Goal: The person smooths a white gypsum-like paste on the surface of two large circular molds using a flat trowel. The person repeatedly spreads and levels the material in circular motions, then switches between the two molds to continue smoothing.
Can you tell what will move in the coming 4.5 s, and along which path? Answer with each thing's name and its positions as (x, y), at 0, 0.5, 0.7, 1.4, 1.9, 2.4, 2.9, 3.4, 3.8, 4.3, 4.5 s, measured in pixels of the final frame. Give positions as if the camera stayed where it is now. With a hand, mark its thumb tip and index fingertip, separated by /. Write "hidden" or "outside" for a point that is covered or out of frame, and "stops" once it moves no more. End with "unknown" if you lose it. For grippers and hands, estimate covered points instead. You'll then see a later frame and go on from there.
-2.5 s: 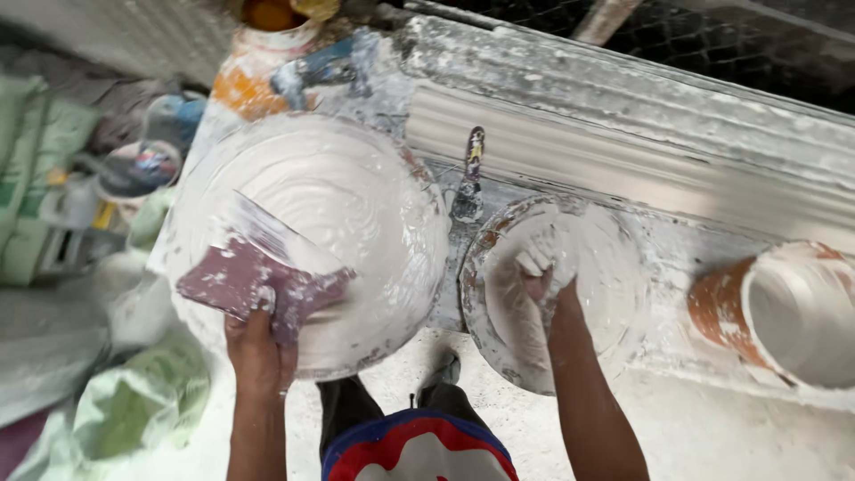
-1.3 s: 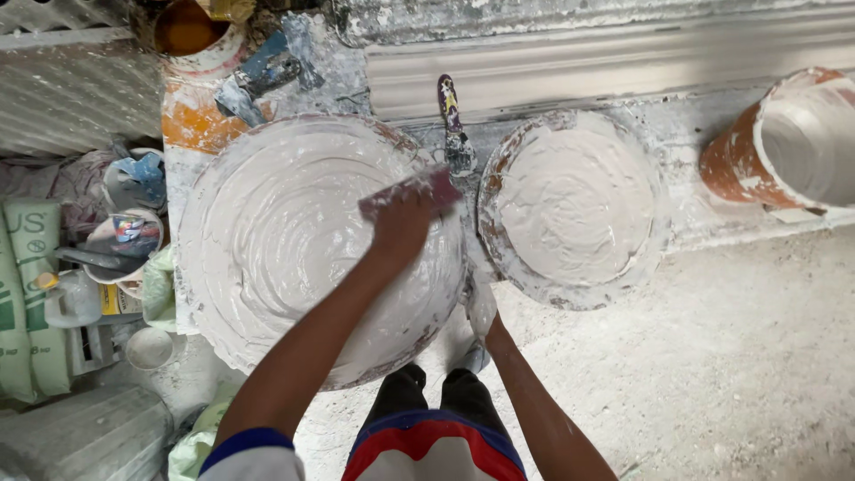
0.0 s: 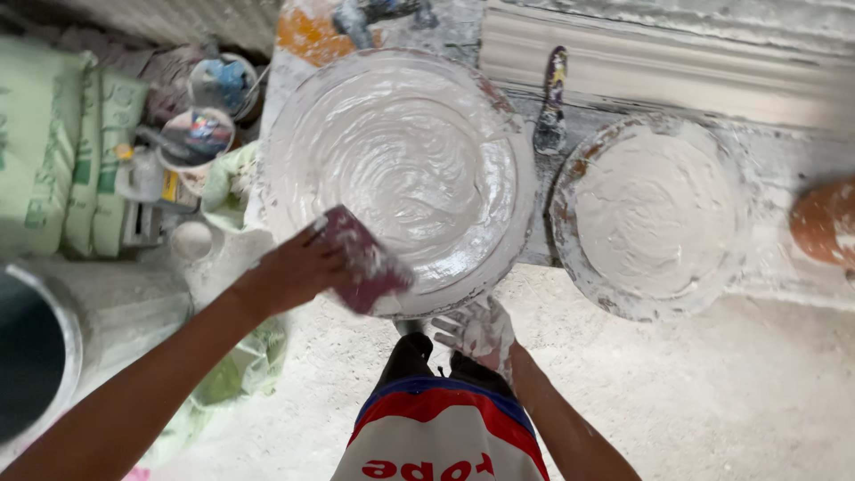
purple flat plastic trowel: (361, 261) (343, 261) (424, 306) (521, 353) (305, 178) (281, 212) (146, 141) (293, 140) (302, 177) (347, 273) (319, 199)
left hand: (321, 277)/(359, 269) (347, 277)/(336, 255) (432, 328)/(423, 306) (516, 383)/(523, 358) (306, 215)/(310, 190) (273, 243)/(279, 218) (159, 184)/(165, 158) (291, 160)/(299, 139) (295, 205)/(301, 181) (341, 300)/(350, 271) (311, 243)/(319, 216)
right hand: (489, 294)/(448, 298) (444, 309)/(400, 319) (454, 310)/(416, 316) (538, 311)/(527, 326) (507, 223)/(515, 243) (480, 213)/(482, 231) (334, 62)/(325, 85) (477, 187)/(461, 186) (543, 269)/(537, 270) (508, 257)/(503, 272) (505, 254)/(500, 268)

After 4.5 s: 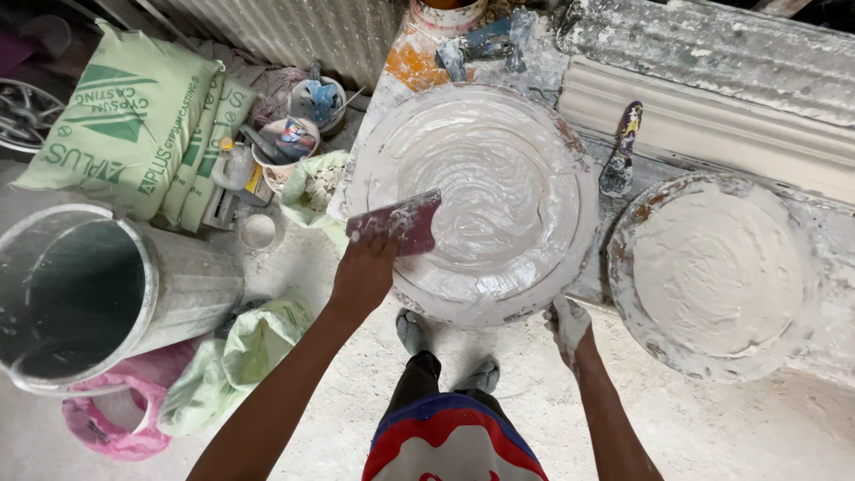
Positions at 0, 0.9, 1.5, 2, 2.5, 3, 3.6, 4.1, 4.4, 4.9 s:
purple flat plastic trowel: (397, 224) (456, 124) (519, 129) (418, 114) (443, 124) (379, 166) (369, 145) (363, 238) (388, 200) (376, 159)
left hand: (384, 264)/(394, 240) (418, 130)/(447, 126) (491, 120)/(510, 136) (391, 113)/(409, 120) (423, 128)/(441, 128) (339, 178)/(366, 166) (337, 159)/(364, 148) (340, 251)/(357, 241) (350, 220)/(378, 207) (348, 180)/(372, 163)
right hand: (558, 298)/(552, 311) (560, 337)/(545, 341) (528, 327)/(511, 334) (536, 328)/(519, 334) (543, 332)/(529, 337) (546, 327)/(533, 336) (551, 330)/(542, 341) (554, 324)/(550, 333) stops

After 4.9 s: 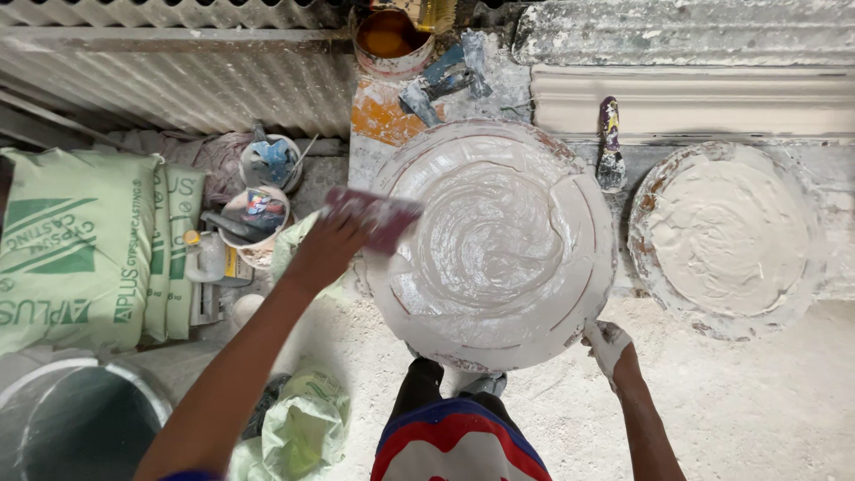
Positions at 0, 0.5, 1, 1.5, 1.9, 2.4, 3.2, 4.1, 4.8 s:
purple flat plastic trowel: (371, 219) (375, 306) (514, 194) (504, 164) (544, 172) (555, 179) (535, 152) (568, 179) (558, 180)
left hand: (349, 248)/(369, 224) (347, 329)/(372, 310) (493, 223)/(518, 198) (524, 177)/(511, 155) (549, 195)/(546, 168) (571, 207)/(564, 180) (550, 175)/(542, 148) (586, 200)/(579, 174) (592, 189)/(576, 162)
right hand: (587, 324)/(584, 331) (581, 320)/(576, 327) (590, 317)/(585, 316) (631, 271)/(624, 262) (578, 156)/(580, 148) (566, 144)/(567, 142) (566, 150)/(569, 146) (546, 131)/(547, 124) (532, 151)/(528, 148)

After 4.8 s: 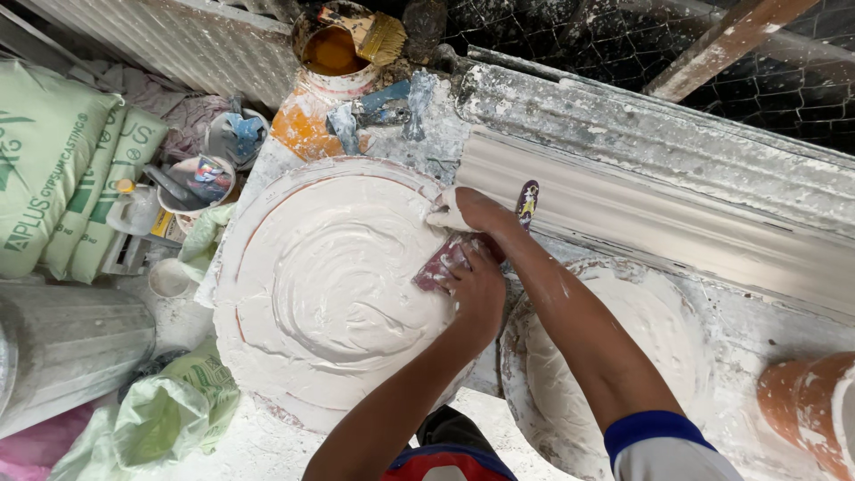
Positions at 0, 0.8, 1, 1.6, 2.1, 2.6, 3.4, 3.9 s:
purple flat plastic trowel: (454, 259) (428, 256) (439, 247) (431, 235) (452, 268) (453, 302) (379, 400) (217, 344)
left hand: (485, 279)/(477, 247) (433, 295)/(438, 258) (447, 285)/(452, 249) (439, 260)/(442, 231) (452, 298)/(467, 266) (456, 319)/(468, 293) (375, 419)/(392, 403) (220, 397)/(210, 358)
right hand: (430, 223)/(434, 216) (470, 215)/(478, 199) (478, 221)/(486, 209) (479, 226)/(487, 222) (477, 224)/(491, 214) (479, 223)/(490, 217) (492, 289)/(497, 274) (399, 260)/(415, 221)

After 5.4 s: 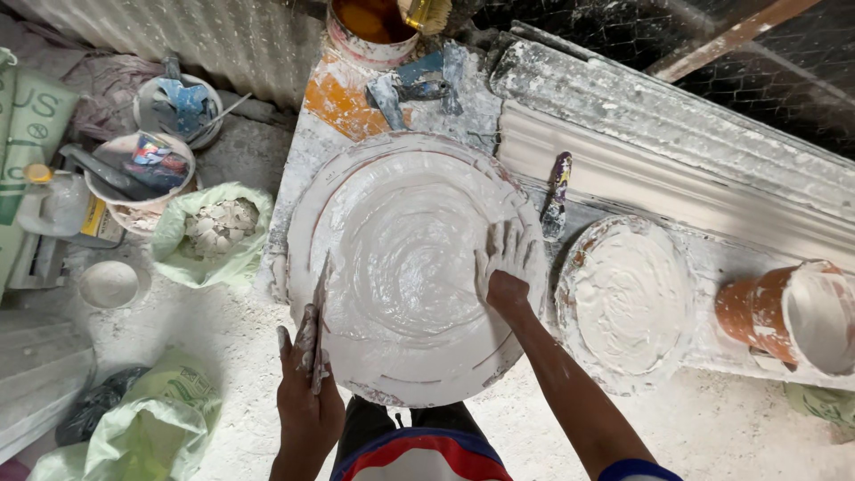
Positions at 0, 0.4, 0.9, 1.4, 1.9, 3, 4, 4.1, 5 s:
purple flat plastic trowel: (319, 321) (310, 359) (319, 455) outside outside (344, 455) (369, 429) (369, 437) (353, 327)
left hand: (322, 359)/(309, 326) (315, 387)/(300, 348) (350, 479)/(317, 465) outside outside outside/(339, 473) (402, 460)/(371, 446) (403, 467)/(372, 454) (376, 355)/(372, 317)
right hand: (480, 251)/(502, 222) (462, 278)/(460, 240) (396, 352)/(369, 316) (376, 307)/(356, 272) (402, 173)/(410, 134) (390, 279)/(389, 243) (457, 252)/(461, 206) (453, 279)/(451, 232) (430, 232)/(426, 239)

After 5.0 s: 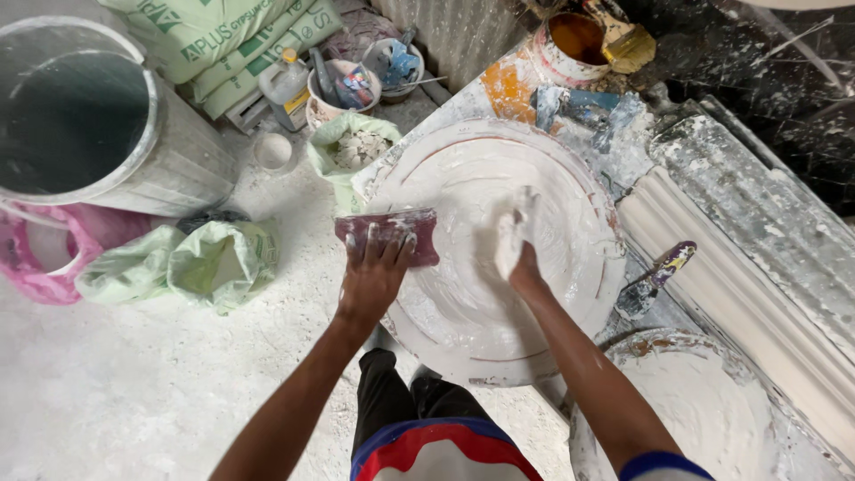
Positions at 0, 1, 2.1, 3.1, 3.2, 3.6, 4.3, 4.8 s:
purple flat plastic trowel: (389, 237) (394, 295) (509, 381) (635, 406) (624, 407) (622, 394) (635, 392) (644, 379)
smaller round plaster mold: (681, 418) (681, 418) (681, 418) (619, 404) (619, 402) (615, 406) (627, 406) (617, 399)
left hand: (389, 273)/(406, 240) (367, 314)/(400, 290) (482, 402)/(509, 376) (621, 416)/(639, 406) (609, 419)/(626, 408) (605, 401)/(617, 392) (618, 400)/(637, 390) (623, 396)/(645, 387)

